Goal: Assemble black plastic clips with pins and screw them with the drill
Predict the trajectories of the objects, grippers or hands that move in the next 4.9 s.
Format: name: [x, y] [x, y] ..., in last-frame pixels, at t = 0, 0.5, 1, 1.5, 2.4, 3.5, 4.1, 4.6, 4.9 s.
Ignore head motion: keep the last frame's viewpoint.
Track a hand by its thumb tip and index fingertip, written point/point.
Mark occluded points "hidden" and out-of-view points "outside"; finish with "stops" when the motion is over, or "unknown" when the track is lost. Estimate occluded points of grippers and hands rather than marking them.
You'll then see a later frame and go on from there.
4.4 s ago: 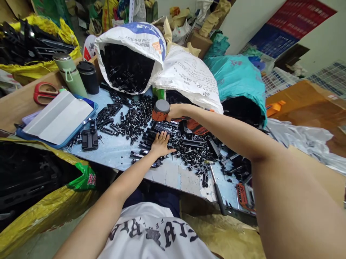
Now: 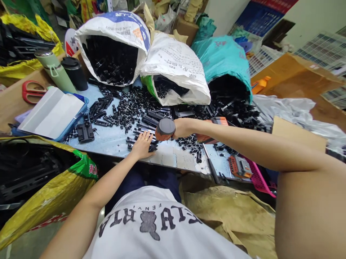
orange and grey cordless drill: [185, 129] [180, 136] [243, 150] [240, 149] stops
bunch of assembled black clips: [147, 129] [147, 129] [147, 129] [147, 129] [148, 129] [7, 177] hidden hidden hidden
small black plastic lever: hidden hidden hidden hidden hidden hidden hidden [117, 110] [146, 137]
left hand: [155, 154]/[153, 136] [155, 154]/[155, 139] [155, 150]/[153, 149] [154, 150]/[154, 147] [147, 139]/[146, 145] outside [117, 111]/[112, 108] [129, 113]/[125, 111] [149, 139]/[145, 141]
right hand: [176, 139]/[174, 138] [173, 148]/[170, 146] [229, 140]/[231, 138] [235, 138]/[246, 138] [157, 121]/[156, 114] [5, 191]/[12, 169] [144, 156]/[142, 154] [176, 108]/[180, 108] [173, 118]/[175, 114]

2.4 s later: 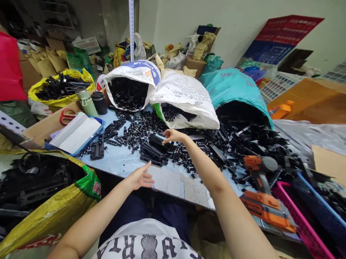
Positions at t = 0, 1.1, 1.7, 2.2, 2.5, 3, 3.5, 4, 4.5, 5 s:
bunch of assembled black clips: [154, 150] [29, 182] hidden hidden hidden hidden hidden hidden hidden hidden
long black plastic clip: hidden hidden hidden hidden [179, 136] [165, 169] [169, 173] [167, 177] stops
small black plastic lever: hidden hidden hidden [125, 131] [149, 159] [157, 169] [165, 167] [161, 167] hidden hidden
left hand: [150, 160]/[150, 167] [14, 183]/outside [125, 132]/[121, 129] [136, 134]/[133, 132] [152, 160]/[149, 162] [159, 171]/[157, 163] [165, 172]/[167, 164] [159, 169]/[161, 161] [163, 174]/[167, 170] [166, 178]/[167, 172]
right hand: [163, 143]/[162, 136] [23, 194]/[34, 175] [146, 178]/[144, 175] [183, 131]/[187, 131] [179, 141]/[181, 137] [164, 167]/[160, 160] [171, 173]/[168, 162] [167, 172]/[165, 162] [226, 150]/[233, 149] [234, 139]/[234, 135]

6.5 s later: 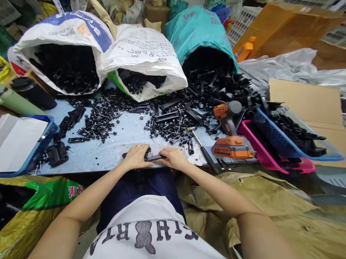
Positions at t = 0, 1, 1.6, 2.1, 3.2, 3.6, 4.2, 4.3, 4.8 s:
long black plastic clip: [137, 156] [139, 152] [139, 152] [140, 153] [138, 157] [138, 156] [138, 155] [138, 155] [150, 162]
flat black strip: [156, 158] [145, 157] [145, 157] [145, 157] [145, 157] [147, 162] [154, 170] [154, 170] [154, 166]
left hand: [154, 164]/[149, 150] [142, 131]/[143, 131] [122, 152]/[122, 153] [127, 154]/[128, 151] [136, 163]/[132, 167] [133, 161]/[130, 165] [131, 159]/[130, 163] [130, 159]/[129, 163] [149, 161]/[142, 160]
right hand: [157, 161]/[160, 157] [149, 120]/[147, 119] [154, 144]/[152, 143] [150, 147]/[148, 148] [131, 163]/[125, 154] [128, 160]/[121, 154] [127, 159]/[123, 151] [127, 159]/[124, 151] [160, 168]/[169, 163]

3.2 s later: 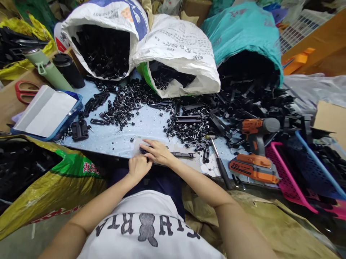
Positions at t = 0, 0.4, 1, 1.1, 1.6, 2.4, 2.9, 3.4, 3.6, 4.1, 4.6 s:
long black plastic clip: [151, 152] [151, 151] [151, 150] [151, 150] [163, 160] [161, 140] [161, 118] stops
long black plastic clip: [189, 119] [189, 119] [189, 119] [189, 119] [189, 119] [188, 116] [176, 126] [160, 140] [157, 141] [159, 137] [162, 141]
flat black strip: [182, 155] [177, 160] [180, 170] [180, 170] [175, 165] hidden hidden hidden hidden hidden hidden
left hand: [149, 158]/[144, 160] [147, 154]/[142, 158] [145, 152]/[143, 155] [144, 152]/[141, 156] [164, 158]/[156, 156] [176, 151]/[174, 139] [162, 120]/[161, 111] [105, 101]/[105, 99] [111, 98]/[108, 96] [145, 134]/[144, 137] [152, 139]/[155, 133]
right hand: [147, 156]/[141, 146] [143, 153]/[138, 145] [142, 151]/[139, 142] [143, 151]/[140, 143] [175, 168]/[183, 166] [186, 119]/[184, 112] [175, 130]/[176, 118] [156, 138]/[156, 131] [153, 138]/[152, 133] [155, 139]/[159, 129] [159, 139]/[155, 130]

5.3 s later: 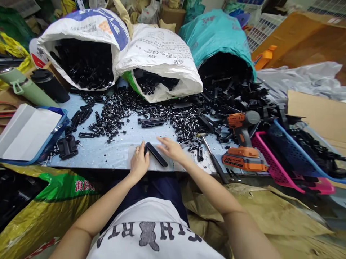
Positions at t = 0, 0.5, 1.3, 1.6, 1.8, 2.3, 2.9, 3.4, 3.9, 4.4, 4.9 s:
long black plastic clip: [156, 154] [150, 154] [144, 157] [144, 157] [147, 154] [151, 154] [151, 155] [148, 157] [148, 157] [155, 163] [156, 162]
small black plastic lever: [146, 149] hidden hidden hidden hidden [143, 163] [141, 165] [142, 162] hidden hidden hidden
flat black strip: hidden [207, 113] [171, 162] [174, 160] [173, 159] [172, 170] [172, 170] [172, 170] [175, 180] [169, 171] [162, 170]
left hand: [147, 151]/[149, 141] [145, 154]/[149, 149] [162, 169]/[159, 153] [161, 165]/[157, 155] [160, 154]/[157, 145] [138, 139]/[137, 141] [140, 151]/[140, 152] [147, 163]/[142, 167] [143, 162]/[141, 163] [157, 155]/[150, 159] [155, 152]/[148, 156]
right hand: [159, 143]/[157, 134] [206, 115]/[205, 112] [166, 165]/[169, 160] [166, 163]/[169, 159] [169, 162]/[172, 157] [171, 122]/[167, 123] [164, 152]/[164, 154] [140, 159]/[134, 150] [145, 166]/[140, 154] [170, 168]/[177, 165] [159, 170]/[160, 156]

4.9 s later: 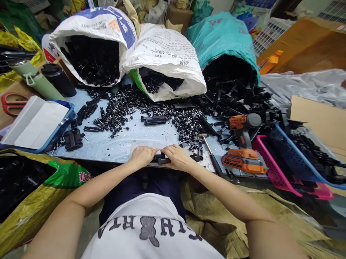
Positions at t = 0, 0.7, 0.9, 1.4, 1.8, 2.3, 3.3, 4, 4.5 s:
long black plastic clip: [158, 158] [165, 149] [153, 125] stops
long black plastic clip: hidden hidden hidden [171, 109] [161, 140] [162, 141] [164, 150] [155, 143] [160, 152]
small black plastic lever: hidden hidden hidden hidden [114, 109] [146, 141] [153, 143] [150, 138] hidden
left hand: [158, 149]/[151, 152] [176, 170]/[177, 149] [161, 126]/[157, 117] unknown
right hand: [161, 166]/[162, 153] [173, 136]/[170, 130] [182, 110]/[180, 102] [171, 111]/[170, 106] [158, 136]/[154, 133] [159, 142]/[160, 134] [160, 145]/[155, 136] [156, 140]/[154, 130] [193, 94]/[201, 93]

